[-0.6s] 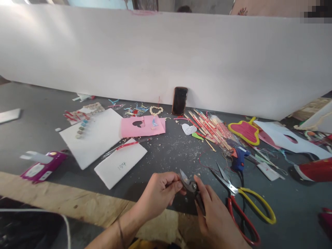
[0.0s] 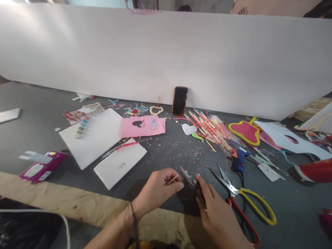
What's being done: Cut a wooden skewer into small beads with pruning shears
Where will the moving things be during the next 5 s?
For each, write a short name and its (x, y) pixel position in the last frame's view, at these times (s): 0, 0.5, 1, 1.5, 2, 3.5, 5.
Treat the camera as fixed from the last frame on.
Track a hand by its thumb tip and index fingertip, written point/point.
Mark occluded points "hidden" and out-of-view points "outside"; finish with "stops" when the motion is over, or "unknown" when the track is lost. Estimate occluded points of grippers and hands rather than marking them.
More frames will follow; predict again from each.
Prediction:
pruning shears with red and beige handles: (195, 185) (191, 184) (181, 179) hidden hidden hidden hidden
thin wooden skewer: (171, 181) (162, 168) (168, 171) (182, 179) (184, 180) (191, 187) (192, 188)
small wooden bead: hidden hidden hidden (189, 179) (190, 182) (195, 185) (196, 186)
left hand: (182, 182)/(180, 184) (171, 165)/(174, 164) (172, 168)/(174, 169) (188, 180)/(187, 184) (191, 181)/(187, 188) (196, 184)/(203, 196) (197, 188)/(197, 197)
right hand: (203, 196)/(197, 175) (199, 187)/(193, 177) (183, 173)/(179, 174) (192, 179)/(186, 178) (194, 184)/(188, 183) (198, 183)/(196, 189) (196, 182)/(197, 191)

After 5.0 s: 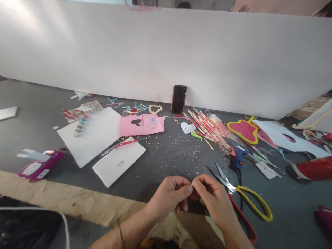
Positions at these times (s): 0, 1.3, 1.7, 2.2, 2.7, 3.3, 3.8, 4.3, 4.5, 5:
thin wooden skewer: (190, 186) (187, 184) (187, 185) (187, 185) (188, 187) (188, 187) (188, 187) (187, 187) (187, 186) (180, 182)
small wooden bead: (193, 184) (190, 181) (190, 183) (190, 184) (191, 186) (191, 186) (191, 187) (190, 187) (189, 185) (189, 177)
left hand: (195, 186)/(195, 194) (192, 183)/(192, 194) (190, 183)/(191, 192) (190, 184)/(191, 193) (192, 187)/(193, 198) (192, 187)/(193, 196) (192, 187)/(192, 194) (191, 186)/(186, 192) (189, 186)/(186, 193) (182, 181)/(179, 187)
right hand: (193, 180)/(194, 189) (192, 180)/(191, 189) (192, 185)/(189, 189) (192, 185)/(190, 190) (193, 183)/(192, 191) (192, 182)/(191, 190) (192, 183)/(191, 190) (191, 183)/(190, 191) (190, 183)/(189, 191) (193, 170)/(191, 173)

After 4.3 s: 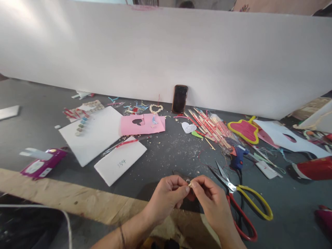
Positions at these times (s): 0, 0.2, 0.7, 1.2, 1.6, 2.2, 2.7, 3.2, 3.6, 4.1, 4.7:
pruning shears with red and beige handles: hidden hidden (191, 181) (196, 185) (195, 185) (204, 186) (198, 190) (199, 188) (199, 189) (201, 194) (200, 193)
thin wooden skewer: (188, 186) (188, 185) (182, 181) (175, 173) (173, 172) (175, 170) (177, 170) (176, 177) (177, 179) (178, 184) (177, 182)
small wooden bead: (191, 185) (190, 184) (190, 176) (191, 169) stops
left hand: (192, 185)/(188, 191) (190, 185)/(187, 191) (183, 180)/(180, 186) (177, 171)/(176, 179) (174, 171)/(172, 178) (176, 169)/(174, 176) (179, 169)/(177, 176) (180, 176)/(179, 182) (182, 179)/(180, 185) (185, 184)/(184, 190) (185, 183)/(184, 189)
right hand: (193, 182)/(192, 190) (192, 182)/(190, 190) (194, 170)/(192, 172) (212, 191)/(210, 188) (201, 195)/(200, 193) (208, 206)/(201, 185) (214, 215)/(197, 190) (216, 210)/(200, 192) (213, 209)/(205, 186) (209, 210)/(203, 185) (213, 214)/(203, 184)

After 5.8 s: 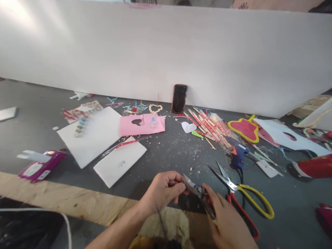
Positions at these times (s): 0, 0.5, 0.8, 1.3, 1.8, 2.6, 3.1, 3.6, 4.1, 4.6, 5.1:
left hand: (187, 184)/(187, 188) (186, 185)/(183, 192) (186, 185)/(183, 191) (186, 184)/(187, 190) (186, 185)/(185, 193) (186, 183)/(186, 188) (186, 186)/(184, 195) (185, 188)/(183, 196) (184, 183)/(185, 192) (186, 186)/(186, 194) (185, 182)/(186, 191)

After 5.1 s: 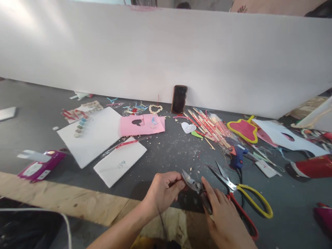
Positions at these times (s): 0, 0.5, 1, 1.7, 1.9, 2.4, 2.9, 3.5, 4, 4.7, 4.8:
pruning shears with red and beige handles: (199, 189) (198, 193) (199, 188) (198, 192) (197, 192) (200, 190) (231, 174) (234, 178) stops
thin wooden skewer: (175, 181) (175, 184) (175, 182) (174, 184) (174, 184) (173, 175) (169, 170) (163, 185) (159, 185) (183, 180) (186, 181)
left hand: (185, 181)/(186, 191) (187, 185)/(186, 194) (185, 182)/(186, 190) (186, 186)/(186, 194) (186, 183)/(187, 192) (182, 174)/(182, 181) (180, 165)/(182, 170) (172, 160)/(176, 167) (169, 157)/(176, 162) (188, 177)/(187, 182) (190, 179)/(189, 185)
right hand: (214, 212)/(202, 178) (210, 217)/(199, 182) (212, 210)/(201, 179) (213, 215)/(200, 179) (209, 215)/(198, 183) (203, 204)/(201, 183) (234, 184)/(239, 171) (194, 136)/(191, 134) (190, 132)/(188, 134) (193, 176)/(190, 179) (195, 179)/(191, 182)

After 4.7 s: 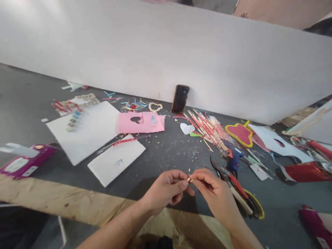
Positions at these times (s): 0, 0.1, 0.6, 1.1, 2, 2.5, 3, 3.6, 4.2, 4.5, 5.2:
thin wooden skewer: (184, 182) (188, 183) (192, 188) (179, 177) (189, 180) (188, 182) (186, 179) (182, 179) (180, 179) (182, 181) (182, 182)
small wooden bead: (189, 169) (189, 169) (189, 169) (190, 172) (193, 180) hidden hidden hidden hidden hidden hidden
left hand: (190, 179)/(188, 183) (192, 181)/(190, 187) (195, 185)/(194, 192) (183, 175)/(181, 181) (192, 179)/(191, 186) (190, 182)/(189, 190) (188, 180)/(188, 186) (185, 179)/(185, 187) (184, 179)/(185, 185) (185, 181)/(185, 187) (186, 181)/(186, 189)
right hand: (195, 179)/(191, 181) (196, 182)/(192, 184) (203, 185)/(196, 185) (192, 169)/(188, 173) (194, 182)/(196, 180) (192, 180)/(190, 182) (190, 176)/(189, 183) (186, 175)/(185, 181) (184, 175)/(183, 181) (185, 176)/(184, 181) (186, 177)/(185, 184)

